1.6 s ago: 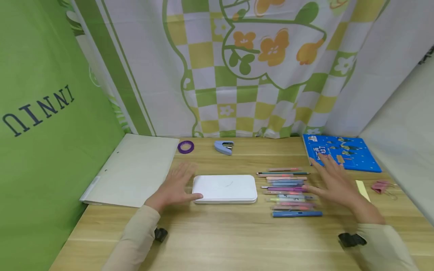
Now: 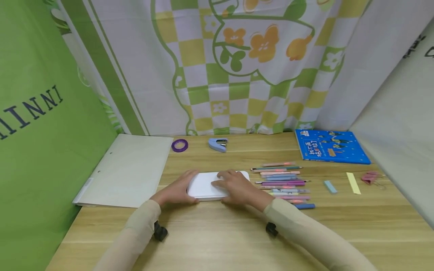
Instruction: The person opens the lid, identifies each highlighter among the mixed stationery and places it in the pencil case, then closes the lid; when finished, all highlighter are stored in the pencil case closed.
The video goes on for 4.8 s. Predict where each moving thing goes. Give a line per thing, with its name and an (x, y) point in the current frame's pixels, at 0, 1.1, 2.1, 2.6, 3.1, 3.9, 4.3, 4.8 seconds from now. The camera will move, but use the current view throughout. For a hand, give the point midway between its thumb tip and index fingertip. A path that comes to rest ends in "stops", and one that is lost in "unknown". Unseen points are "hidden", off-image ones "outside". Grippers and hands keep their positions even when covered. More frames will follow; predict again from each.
white pencil case: (218, 186) (217, 185) (219, 178) stops
orange-pink highlighter: (277, 164) (277, 164) (277, 164) (277, 164) (277, 164) (276, 164) (276, 164) (270, 158)
left hand: (202, 184) (201, 183) (196, 177) stops
right hand: (219, 191) (225, 187) (242, 146) (250, 145) (272, 151) (278, 160) (278, 162) (274, 157)

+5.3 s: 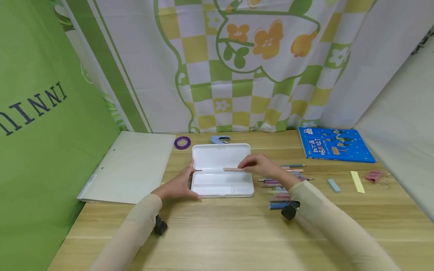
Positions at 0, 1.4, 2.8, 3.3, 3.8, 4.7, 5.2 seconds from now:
orange-pink highlighter: (239, 169) (225, 181) stops
orange-pink highlighter: (272, 169) (272, 169) (272, 169) (272, 163) (239, 172) (225, 179) (225, 179)
right hand: (244, 168) (247, 165) (276, 167) (276, 162) (245, 171) (231, 179) (234, 171)

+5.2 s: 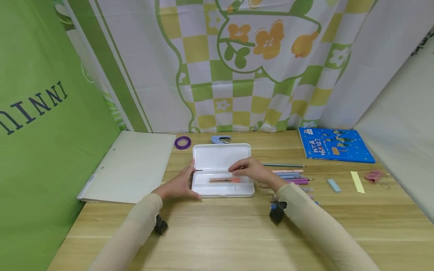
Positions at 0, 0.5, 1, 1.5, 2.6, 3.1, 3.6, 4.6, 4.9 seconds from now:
pale peach highlighter: (285, 171) (285, 171) (285, 171) (282, 171) (233, 180) (212, 185) (211, 189) (215, 191) (215, 191)
right hand: (234, 171) (272, 159) (285, 166) (284, 168) (239, 177) (216, 183) (215, 185) (251, 168) (279, 164)

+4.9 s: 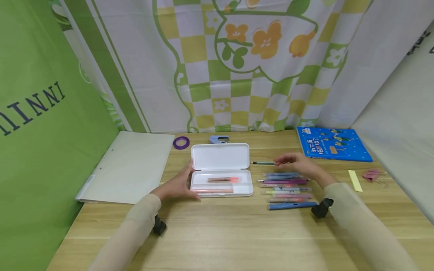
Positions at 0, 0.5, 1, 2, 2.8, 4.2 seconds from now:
light blue highlighter: (281, 174) (281, 174) (279, 172) (228, 173) stops
right hand: (278, 163) (286, 170) (284, 169) (233, 171) (248, 162) (287, 172)

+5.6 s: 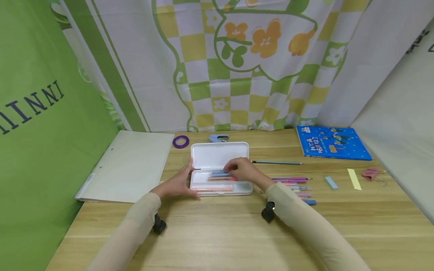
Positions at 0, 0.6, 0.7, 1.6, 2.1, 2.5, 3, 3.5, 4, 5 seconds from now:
pink highlighter: (276, 184) (276, 184) (276, 184) (276, 184) (276, 184) (275, 184) (271, 175) (223, 179) (209, 185) (213, 186)
right hand: (231, 171) (238, 165) (243, 163) (285, 179) (281, 180) (280, 181) (275, 172) (231, 178) (216, 183) (240, 171)

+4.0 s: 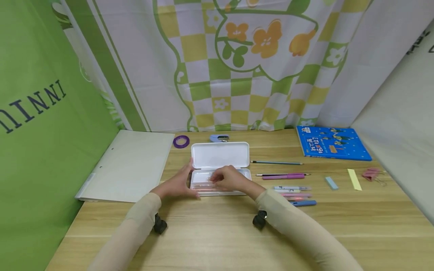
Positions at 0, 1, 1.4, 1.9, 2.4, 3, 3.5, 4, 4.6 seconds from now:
white and lilac highlighter: (291, 187) (291, 187) (291, 187) (291, 187) (289, 187) (264, 175) (211, 183) (210, 188) (210, 191)
right hand: (217, 183) (241, 171) (274, 172) (295, 181) (296, 184) (270, 173) (223, 181) (217, 187) (218, 187)

